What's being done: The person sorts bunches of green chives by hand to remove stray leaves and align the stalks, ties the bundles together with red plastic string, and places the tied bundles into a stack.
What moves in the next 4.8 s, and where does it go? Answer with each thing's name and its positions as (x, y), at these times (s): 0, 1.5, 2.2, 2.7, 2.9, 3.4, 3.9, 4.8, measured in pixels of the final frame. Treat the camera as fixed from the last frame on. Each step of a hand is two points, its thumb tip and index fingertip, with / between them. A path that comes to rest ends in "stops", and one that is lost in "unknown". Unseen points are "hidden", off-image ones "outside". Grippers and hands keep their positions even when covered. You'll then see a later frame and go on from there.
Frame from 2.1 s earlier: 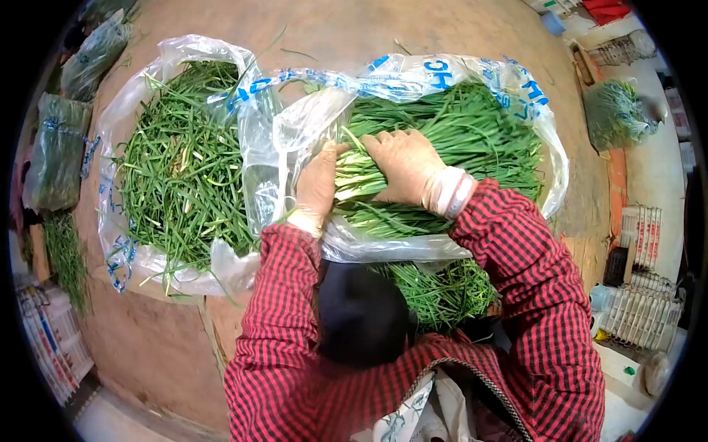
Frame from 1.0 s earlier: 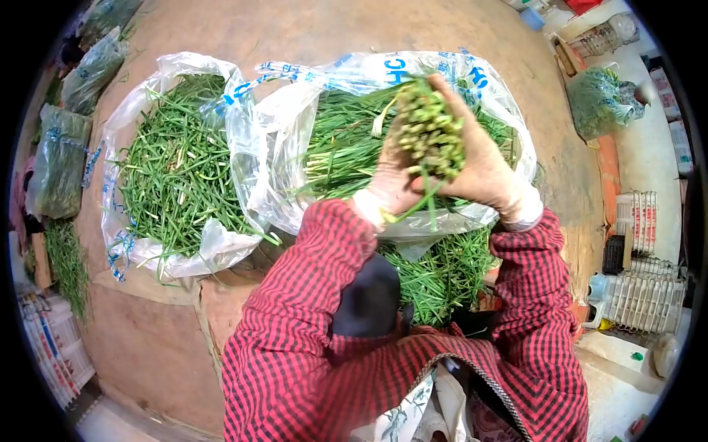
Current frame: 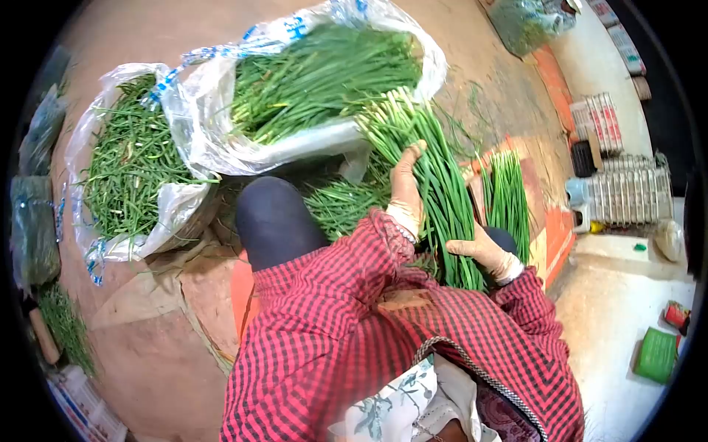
bunch of green chives: (437, 188) (466, 188) (463, 141) (438, 182) (417, 212) (416, 219) (363, 261) (356, 264)
left hand: (419, 142)/(447, 149) (507, 276)/(513, 268) (479, 234)/(485, 232) (437, 176)/(461, 188) (419, 215)/(427, 217) (414, 281)/(415, 269) (349, 341)/(351, 311) (350, 341)/(348, 312)
right hand: (450, 246)/(461, 189) (503, 191)/(503, 173) (495, 123)/(490, 105) (460, 234)/(461, 204) (432, 264)/(439, 233) (472, 174)/(452, 162) (408, 174)/(403, 168) (412, 198)/(399, 183)

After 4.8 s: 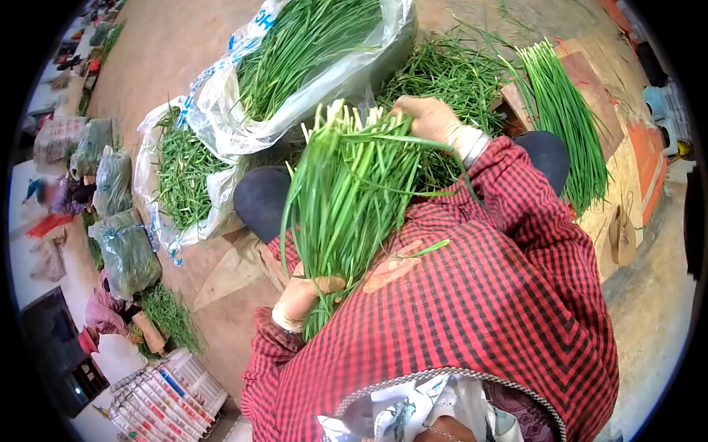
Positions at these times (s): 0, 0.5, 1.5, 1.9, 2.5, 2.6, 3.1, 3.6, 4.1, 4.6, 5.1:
bunch of green chives: (345, 204) (350, 199) (340, 199) (346, 200) (351, 204) (351, 201) (335, 183) (330, 193) (338, 200) (346, 203) (343, 197)
left hand: (340, 284)/(346, 256) (346, 282)/(350, 250) (328, 274)/(344, 260) (323, 288)/(331, 281) (335, 289)/(340, 266) (330, 287)/(334, 269) (322, 274)/(340, 264) (326, 280)/(323, 259) (337, 282)/(336, 256) (336, 276)/(341, 254) (327, 274)/(335, 252)
right hand: (414, 122)/(397, 111) (418, 155)/(414, 134) (398, 160)/(405, 134) (405, 133)/(408, 109) (403, 151)/(398, 145) (410, 125)/(405, 123) (395, 159)/(401, 148) (441, 113)/(449, 74) (437, 99)/(433, 93) (389, 159)/(383, 144) (460, 90)/(463, 86)

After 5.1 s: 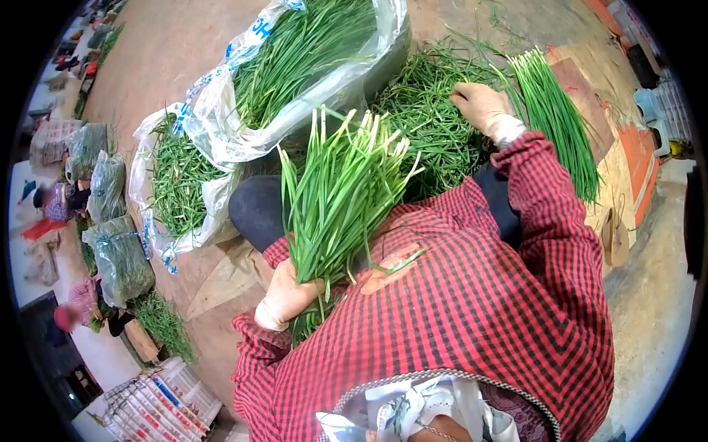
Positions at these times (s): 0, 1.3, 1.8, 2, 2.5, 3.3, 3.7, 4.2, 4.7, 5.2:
bunch of green chives: (337, 204) (337, 210) (335, 204) (342, 202) (336, 227) (331, 232) (333, 233) (334, 232) (341, 233) (348, 227)
left hand: (322, 280)/(330, 259) (318, 284)/(317, 262) (303, 271)/(304, 248) (301, 272)/(304, 243) (281, 282)/(291, 240) (273, 265)/(292, 237) (279, 266)/(296, 242) (270, 266)/(291, 246) (278, 268)/(297, 247) (282, 262)/(305, 241)
right hand: (451, 98)/(454, 95) (438, 122)/(445, 118) (408, 158)/(404, 161) (439, 112)/(437, 114) (387, 208)/(379, 198) (362, 215)/(353, 208) (448, 145)/(443, 137) (423, 122)/(425, 112) (366, 150)/(369, 143) (370, 150)/(374, 139)

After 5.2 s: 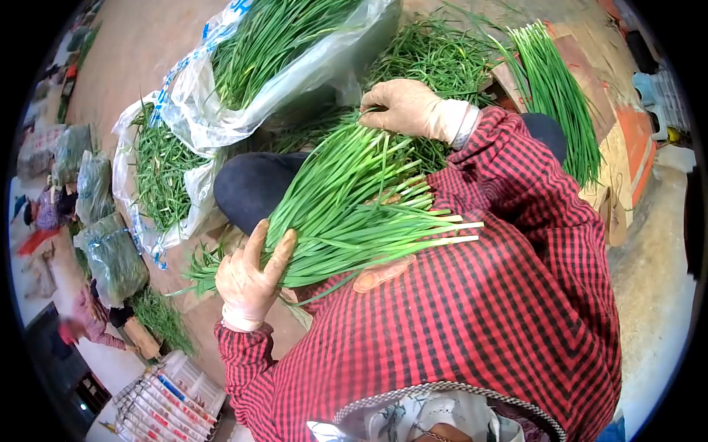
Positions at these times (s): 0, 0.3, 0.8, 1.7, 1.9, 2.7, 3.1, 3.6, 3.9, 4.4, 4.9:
bunch of green chives: (341, 212) (339, 212) (336, 206) (329, 209) (335, 208) (328, 207) (327, 210) (327, 209) (329, 207) (335, 210) (337, 210)
dry brown leaf scrap: hidden hidden hidden hidden hidden hidden hidden hidden (410, 160) (388, 73) (388, 73)
right hand: (362, 125)/(366, 113) (422, 97)/(426, 98) (358, 147)/(365, 143) (419, 75)/(424, 76) (402, 148)/(378, 123) (374, 180)/(394, 176) (365, 178)/(373, 167) (370, 196)/(383, 189) (421, 154)/(429, 152) (398, 191)/(406, 183) (460, 109)/(465, 105)

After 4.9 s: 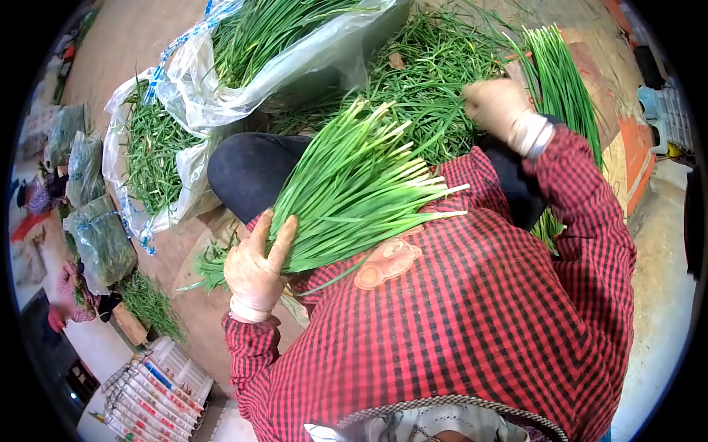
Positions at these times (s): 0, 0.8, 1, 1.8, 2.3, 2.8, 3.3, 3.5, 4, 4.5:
bunch of green chives: (341, 199) (343, 194) (348, 193) (332, 179) (268, 117) (295, 119) (308, 136) (316, 137) (306, 144) (302, 145)
left hand: (275, 249)/(293, 220) (277, 251)/(295, 218) (278, 247)/(276, 207) (281, 239)/(261, 192) (252, 228)/(235, 204) (271, 236)/(264, 206) (292, 240)/(283, 203) (291, 242)/(284, 205) (284, 241)/(279, 219) (282, 243)/(276, 224)
right hand: (473, 103)/(478, 99) (454, 85)/(459, 57) (353, 110)/(358, 84) (407, 27)/(396, 42) (389, 168)/(381, 154) (397, 69)/(396, 39) (373, 83)/(360, 73) (394, 66)/(397, 66) (413, 93)/(406, 76) (423, 91)/(412, 75)

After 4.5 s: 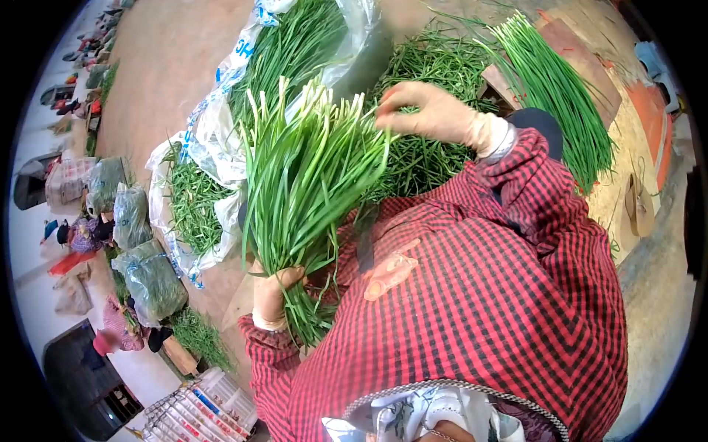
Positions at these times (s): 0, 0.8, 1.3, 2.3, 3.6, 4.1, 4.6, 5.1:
bunch of green chives: (304, 190) (299, 189) (305, 186) (315, 184) (319, 187) (331, 197) (339, 198) (339, 147)
left hand: (296, 268)/(292, 254) (303, 250)/(300, 234) (306, 248)/(303, 233) (304, 266)/(302, 249) (311, 267)/(311, 250) (317, 272)/(317, 259) (327, 277)/(324, 260) (327, 224)/(311, 175)
right hand: (382, 128)/(379, 114) (333, 215)/(358, 210) (375, 201)/(378, 208) (408, 91)/(405, 83) (370, 116)/(378, 122) (422, 67)/(410, 62) (396, 55)/(393, 66) (402, 175)/(362, 179)

